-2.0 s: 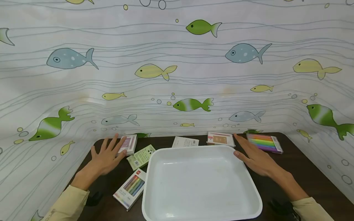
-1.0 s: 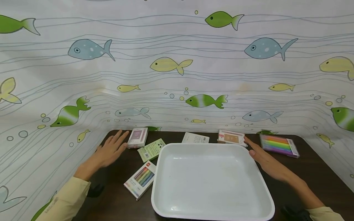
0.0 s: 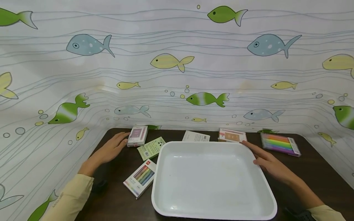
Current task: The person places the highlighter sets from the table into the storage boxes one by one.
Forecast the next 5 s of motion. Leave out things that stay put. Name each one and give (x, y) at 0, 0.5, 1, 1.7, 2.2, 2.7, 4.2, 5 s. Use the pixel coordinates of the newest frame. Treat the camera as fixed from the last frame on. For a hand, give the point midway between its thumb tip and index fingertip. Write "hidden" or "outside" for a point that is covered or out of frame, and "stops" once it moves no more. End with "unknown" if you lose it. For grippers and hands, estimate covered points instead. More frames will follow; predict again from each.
white and purple highlighter box: (138, 136) (138, 136) (138, 135) (140, 134) (140, 133) (142, 130) (160, 132) (170, 141)
left hand: (124, 137) (127, 139) (131, 137) (134, 136) (130, 132) (132, 128) (149, 132) (159, 141)

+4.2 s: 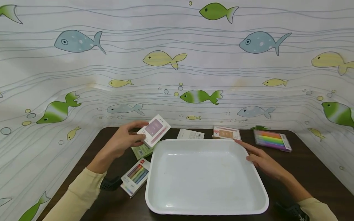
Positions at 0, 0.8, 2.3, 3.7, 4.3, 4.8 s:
white and purple highlighter box: (154, 130) (164, 139) (187, 162) stops
left hand: (143, 130) (153, 139) (172, 158) (159, 138) (150, 136) (146, 141)

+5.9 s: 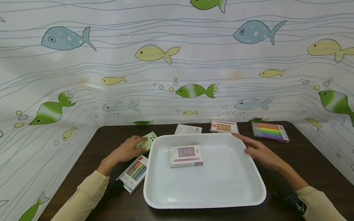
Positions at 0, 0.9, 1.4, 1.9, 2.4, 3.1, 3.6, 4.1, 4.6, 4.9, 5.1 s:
green panda highlighter pack: (145, 142) (143, 144) (142, 144) (142, 140) (138, 135) (142, 135) (158, 150) (171, 165) (178, 177) (178, 180) (179, 183)
left hand: (143, 145) (139, 143) (138, 143) (137, 139) (132, 134) (136, 134) (154, 150) (166, 165) (173, 177) (174, 180) (174, 182)

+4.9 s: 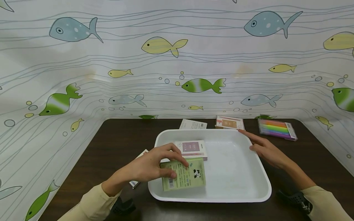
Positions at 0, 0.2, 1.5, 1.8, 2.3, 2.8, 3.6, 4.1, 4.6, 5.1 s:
green panda highlighter pack: (183, 174) (184, 177) (184, 183) stops
white box of multicolored highlighters: (134, 183) (134, 183) (134, 183) (134, 183) (134, 183) (134, 183) (134, 183) (134, 183) (134, 183) (142, 169)
left hand: (178, 174) (179, 176) (179, 167) (180, 167) (180, 165) (168, 161) (152, 162) (139, 161) (136, 169) (140, 173)

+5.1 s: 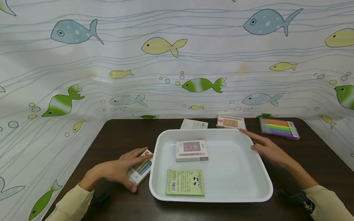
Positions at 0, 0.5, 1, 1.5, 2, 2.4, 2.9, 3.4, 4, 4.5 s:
white box of multicolored highlighters: (141, 168) (140, 168) (138, 172) (137, 173) (137, 171) (135, 169) (133, 165) (130, 164) (137, 166) (149, 171)
left hand: (142, 173) (146, 164) (144, 164) (142, 161) (140, 160) (138, 157) (134, 153) (131, 152) (140, 153) (154, 158)

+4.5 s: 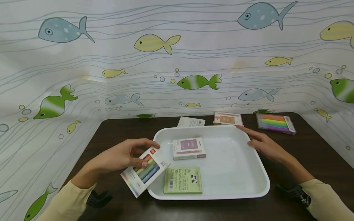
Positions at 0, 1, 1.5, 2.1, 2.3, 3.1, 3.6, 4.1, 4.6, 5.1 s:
white box of multicolored highlighters: (145, 171) (178, 174) (182, 181) (186, 183) stops
left hand: (150, 158) (187, 165) (193, 174) (190, 139) (187, 132) (182, 117) (180, 119) (181, 122) (181, 123) (179, 124)

